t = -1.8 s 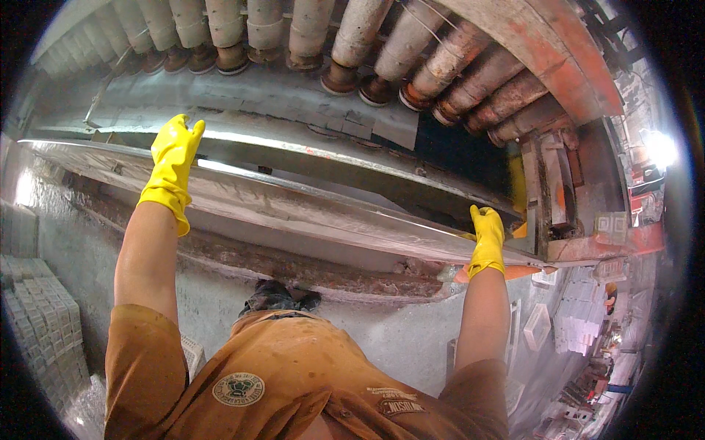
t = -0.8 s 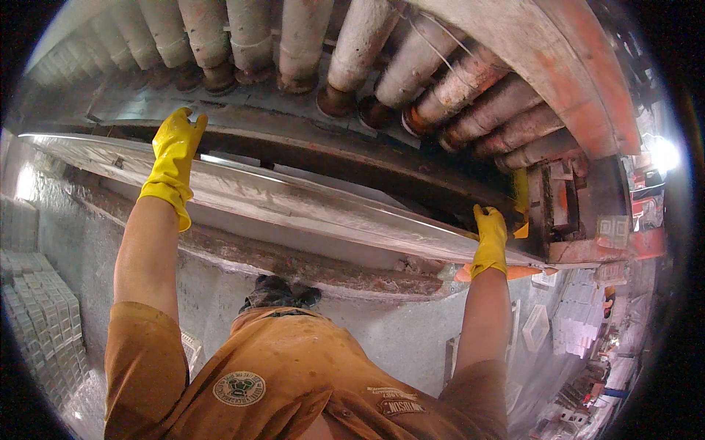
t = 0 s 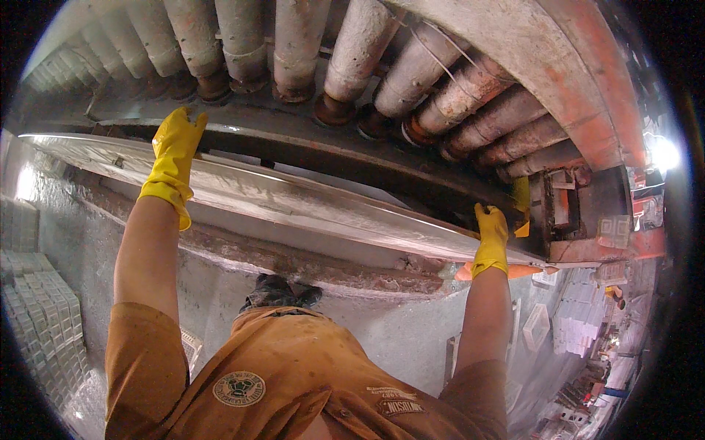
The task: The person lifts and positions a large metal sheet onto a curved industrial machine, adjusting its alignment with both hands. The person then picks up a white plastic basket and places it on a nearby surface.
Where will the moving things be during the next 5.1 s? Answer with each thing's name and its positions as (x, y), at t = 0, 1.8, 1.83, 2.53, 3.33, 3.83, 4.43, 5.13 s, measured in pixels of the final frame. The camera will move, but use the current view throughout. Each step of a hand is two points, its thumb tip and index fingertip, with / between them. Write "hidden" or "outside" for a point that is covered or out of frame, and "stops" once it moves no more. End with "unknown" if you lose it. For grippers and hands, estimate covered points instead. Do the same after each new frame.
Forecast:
left hand: (204, 114)/(186, 109) (206, 115)/(188, 112) (206, 115)/(188, 112) (208, 114)/(190, 112) (217, 112)/(201, 108) (227, 128)/(217, 120) (228, 128)/(219, 120) (222, 123)/(215, 116)
right hand: (477, 203)/(488, 208) (477, 203)/(482, 211) (477, 204)/(483, 211) (478, 196)/(481, 201) (419, 200)/(430, 191) (385, 229)/(418, 204) unknown

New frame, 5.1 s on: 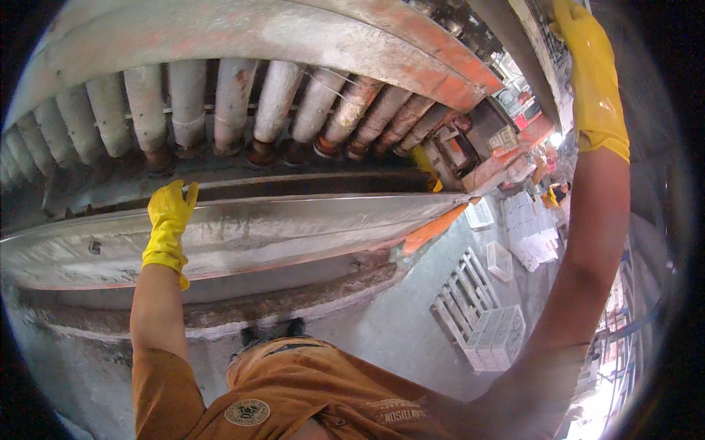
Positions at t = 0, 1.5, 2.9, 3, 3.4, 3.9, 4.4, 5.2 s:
left hand: (193, 185)/(182, 182) (195, 188)/(182, 184) (171, 189)/(153, 187) (171, 189)/(153, 188) (170, 187)/(153, 187) (172, 185)/(154, 184) (165, 184)/(149, 184) (163, 181)/(145, 184)
right hand: outside/(562, 11) (569, 12)/(571, 7) (392, 178)/(401, 178) (391, 180)/(400, 180) (385, 182)/(399, 178) (430, 156)/(427, 148) (569, 51)/(573, 56) (388, 182)/(391, 191)

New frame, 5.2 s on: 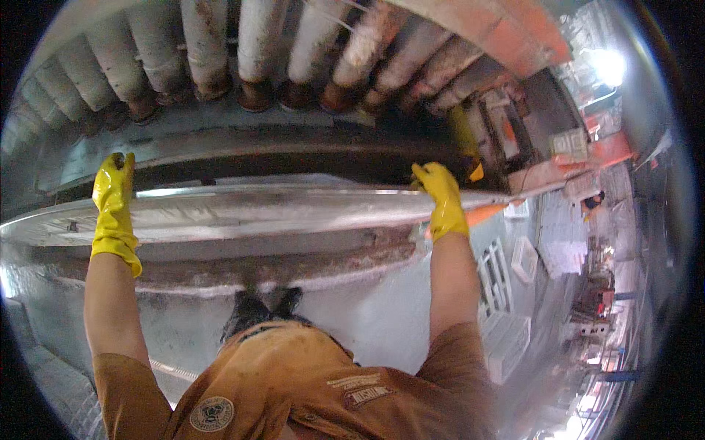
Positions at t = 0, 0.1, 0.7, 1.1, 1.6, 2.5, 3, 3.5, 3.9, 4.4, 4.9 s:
right hand: (416, 160)/(419, 172) (415, 164)/(419, 175) (415, 162)/(425, 167) (414, 164)/(422, 167) (412, 166)/(420, 168) (412, 167)/(429, 160) stops

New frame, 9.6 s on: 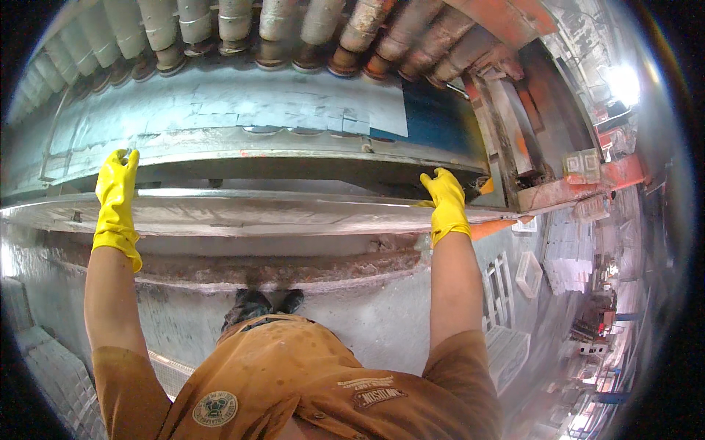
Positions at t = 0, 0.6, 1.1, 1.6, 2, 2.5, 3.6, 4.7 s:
left hand: (134, 151)/(122, 151) (137, 155)/(121, 154) (145, 162)/(132, 151) (144, 149)/(127, 134) (145, 134)/(130, 117) (150, 134)/(138, 122) (174, 212)/(157, 187) (107, 371)/(108, 371)
right hand: (423, 176)/(439, 171) (400, 161)/(407, 165) (340, 166)/(350, 158) (349, 152)/(353, 147) (346, 136)/(353, 142) (349, 136)/(359, 134) (331, 146)/(361, 130) (72, 195)/(64, 164)

